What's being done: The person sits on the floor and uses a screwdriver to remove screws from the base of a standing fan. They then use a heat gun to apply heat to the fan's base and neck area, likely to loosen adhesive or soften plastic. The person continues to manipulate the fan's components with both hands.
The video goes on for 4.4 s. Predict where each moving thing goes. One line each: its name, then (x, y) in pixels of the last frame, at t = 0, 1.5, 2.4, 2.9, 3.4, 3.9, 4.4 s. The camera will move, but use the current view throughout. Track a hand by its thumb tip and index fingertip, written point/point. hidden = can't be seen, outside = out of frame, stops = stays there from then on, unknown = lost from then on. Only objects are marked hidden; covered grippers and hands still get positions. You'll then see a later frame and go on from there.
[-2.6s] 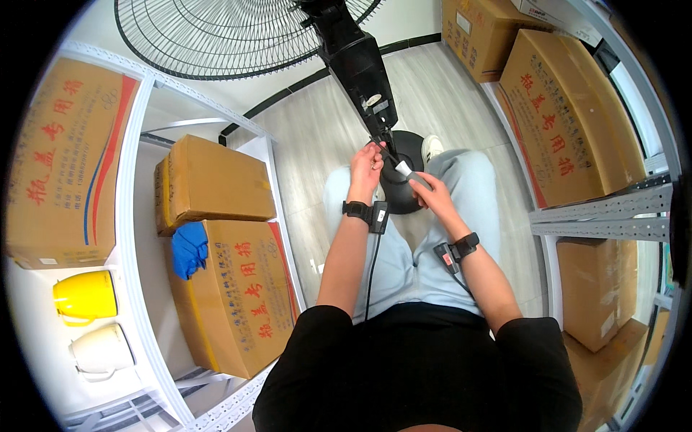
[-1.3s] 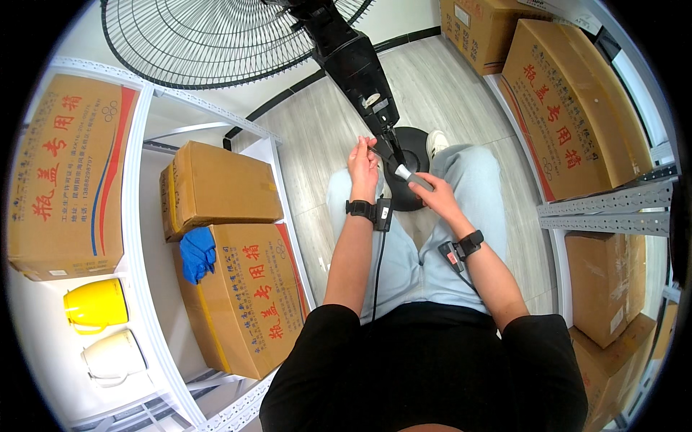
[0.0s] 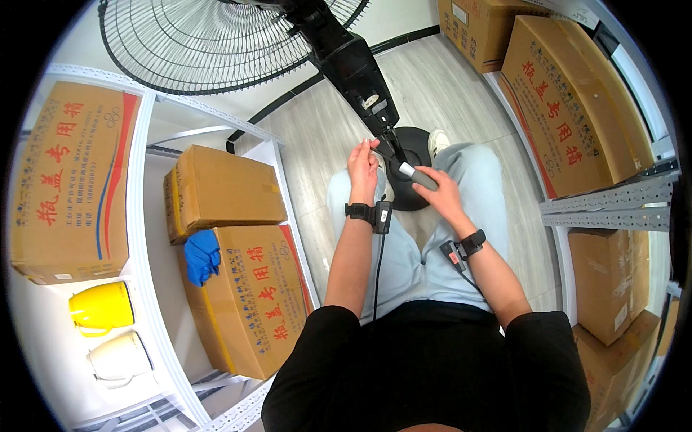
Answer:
gray and white screwdriver: (415, 175) (421, 178) (426, 178) (427, 177) (426, 177) (428, 177) (435, 115)
left hand: (365, 140)/(368, 141) (377, 136)/(380, 148) (370, 144)/(374, 146) (365, 140)/(371, 141) (367, 143)/(373, 141) (372, 139)/(377, 139) (364, 60)/(374, 58)
right hand: (417, 186)/(418, 168) (425, 192)/(428, 173) (430, 193)/(432, 173) (431, 193)/(433, 171) (432, 193)/(434, 171) (432, 193)/(438, 170) (443, 142)/(453, 117)

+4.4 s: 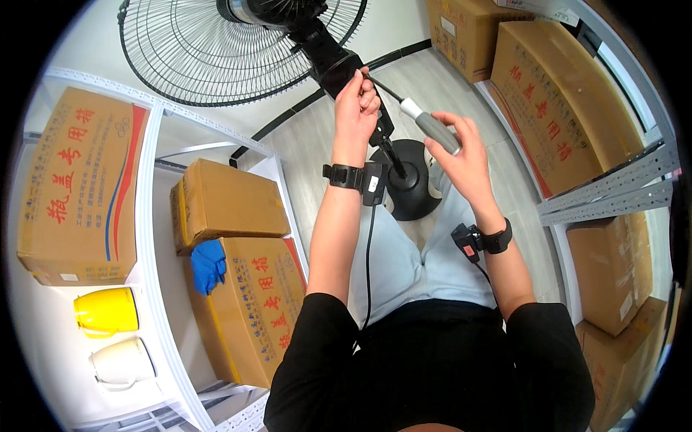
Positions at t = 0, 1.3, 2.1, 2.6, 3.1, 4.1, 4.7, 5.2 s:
gray and white screwdriver: (422, 118) (392, 79) (389, 82) (385, 77) stops
left hand: (358, 74)/(367, 71) (351, 60)/(365, 55) (354, 58)/(366, 55) (352, 57)/(366, 55) (353, 55)/(365, 54) (350, 54)/(364, 61) stops
right hand: (431, 142)/(439, 118) (403, 96)/(410, 74) (404, 99)/(414, 78) (408, 94)/(417, 75) (408, 101)/(420, 76) (407, 105)/(413, 80) (398, 102)/(410, 79) (399, 102)/(409, 77)

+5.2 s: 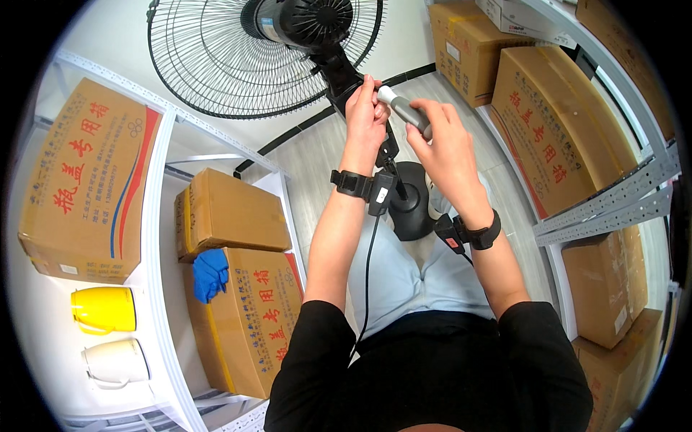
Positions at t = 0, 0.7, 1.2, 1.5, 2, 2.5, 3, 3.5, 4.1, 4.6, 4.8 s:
gray and white screwdriver: (398, 105) (395, 106) (393, 105) (395, 101) (395, 103) (395, 103) (394, 107) (436, 172) (416, 200) (423, 198) (429, 200)
left hand: (365, 76)/(377, 86) (366, 77)/(373, 88) (364, 75)/(374, 86) (363, 74)/(374, 84) (362, 74)/(373, 86) (361, 75)/(372, 88) (366, 78)/(372, 92) (387, 171)/(391, 169) (377, 167)/(383, 173) (383, 164)/(390, 166) (391, 164)/(397, 166)
right hand: (410, 126)/(420, 104) (406, 127)/(419, 105) (405, 125)/(416, 105) (408, 119)/(419, 102) (403, 119)/(415, 102) (403, 114)/(413, 100) (397, 119)/(405, 102) (448, 175)/(436, 169) (425, 200)/(416, 196) (431, 200)/(424, 195) (436, 200)/(429, 196)

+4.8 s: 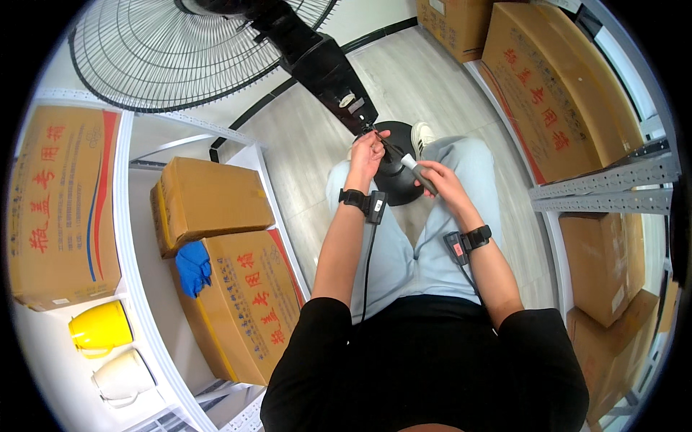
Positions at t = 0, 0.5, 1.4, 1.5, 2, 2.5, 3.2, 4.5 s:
gray and white screwdriver: (416, 170) (430, 158) (427, 153) (427, 153) (423, 150) (415, 151) (408, 148) (408, 146)
left hand: (372, 130)/(378, 131) (381, 121)/(386, 124) (380, 118)/(384, 123) (380, 118)/(384, 123) (376, 116)/(383, 120) (379, 118)/(384, 120) (387, 125)/(392, 124) (388, 126)/(391, 126)
right hand: (425, 171)/(416, 164) (435, 161)/(428, 155) (431, 161)/(429, 146) (430, 161)/(428, 147) (426, 158)/(425, 144) (417, 158)/(420, 147) (415, 146)/(413, 146) (409, 154)/(415, 151)

